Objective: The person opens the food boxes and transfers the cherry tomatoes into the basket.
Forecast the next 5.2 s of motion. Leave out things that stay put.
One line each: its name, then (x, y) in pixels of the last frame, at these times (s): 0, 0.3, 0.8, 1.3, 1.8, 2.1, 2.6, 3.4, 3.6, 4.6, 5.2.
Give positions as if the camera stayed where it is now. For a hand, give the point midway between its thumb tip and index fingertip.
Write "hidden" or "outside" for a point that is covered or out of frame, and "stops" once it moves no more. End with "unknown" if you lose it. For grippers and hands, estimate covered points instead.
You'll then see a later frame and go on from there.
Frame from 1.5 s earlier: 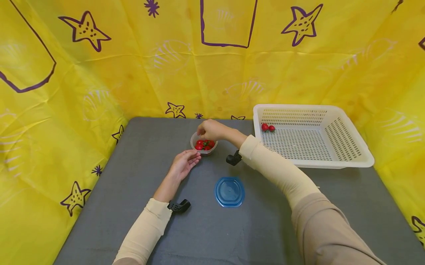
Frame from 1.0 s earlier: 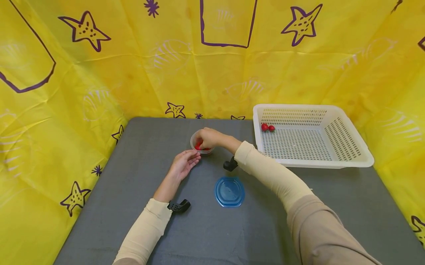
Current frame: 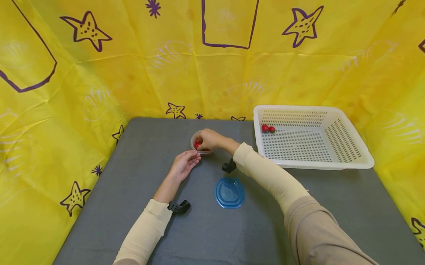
red cherry tomato: (199, 143) (198, 141) (200, 138) (205, 133) (213, 127) (219, 121) (227, 116) (244, 109) (251, 108) (269, 113) (275, 121)
right hand: (193, 147) (193, 143) (195, 139) (200, 135) (209, 128) (215, 122) (224, 117) (241, 109) (247, 109) (267, 114) (274, 123)

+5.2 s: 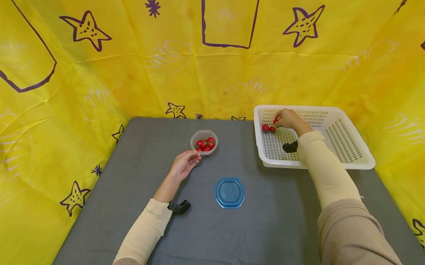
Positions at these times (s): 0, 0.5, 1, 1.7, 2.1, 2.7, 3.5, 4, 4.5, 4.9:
red cherry tomato: (276, 121) (279, 128) stops
right hand: (274, 123) (277, 130) (277, 126) (267, 112) (254, 111) (231, 119) (205, 133) (197, 142) (198, 146) (199, 147)

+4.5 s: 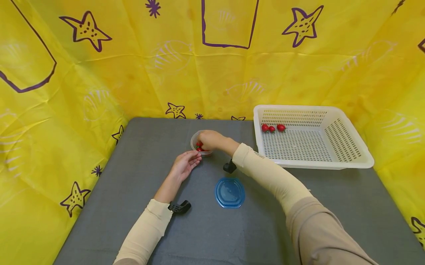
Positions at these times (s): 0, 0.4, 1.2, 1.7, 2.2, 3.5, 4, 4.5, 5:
red cherry tomato: hidden hidden (202, 145) (202, 141) (205, 139) (223, 120) (236, 113) (253, 109) (265, 110)
right hand: (198, 146) (199, 147) (196, 147) (198, 146) (203, 146) (219, 123) (232, 114) (251, 109) (263, 110)

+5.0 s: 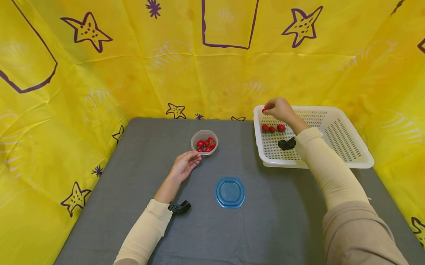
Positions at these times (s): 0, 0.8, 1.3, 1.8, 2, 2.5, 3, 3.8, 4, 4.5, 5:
red cherry tomato: (265, 110) (278, 117) (285, 121) (287, 126) (286, 128) (286, 129) (290, 129) stops
right hand: (263, 110) (277, 116) (284, 120) (287, 125) (287, 127) (287, 128) (286, 120) (259, 112) (250, 114) (231, 122) (216, 132)

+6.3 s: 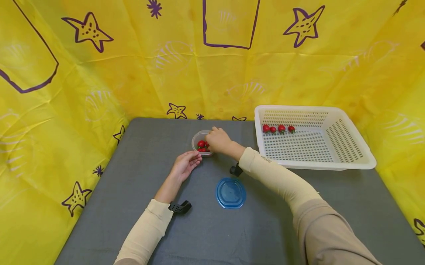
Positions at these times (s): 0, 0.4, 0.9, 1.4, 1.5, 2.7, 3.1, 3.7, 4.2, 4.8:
red cherry tomato: hidden hidden (208, 141) (209, 139) (209, 137) (237, 117) (257, 111) (279, 110) (296, 129) (296, 129)
red cherry tomato: hidden hidden hidden hidden hidden (235, 118) (255, 113) (276, 113) (289, 116) (298, 121)
right hand: (206, 147) (207, 146) (207, 145) (205, 142) (205, 141) (232, 120) (252, 112) (274, 113) (286, 117) (295, 121)

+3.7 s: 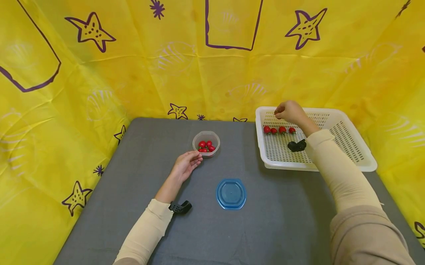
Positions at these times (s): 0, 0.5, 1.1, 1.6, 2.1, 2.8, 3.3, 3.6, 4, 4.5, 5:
red cherry tomato: (280, 111) (297, 131) stops
red cherry tomato: (278, 114) (291, 118) (299, 122) (303, 128) (305, 133) stops
right hand: (275, 114) (287, 118) (297, 122) (303, 128) (305, 132) (308, 128) (294, 122) (280, 117) (260, 116) (244, 120) (233, 123)

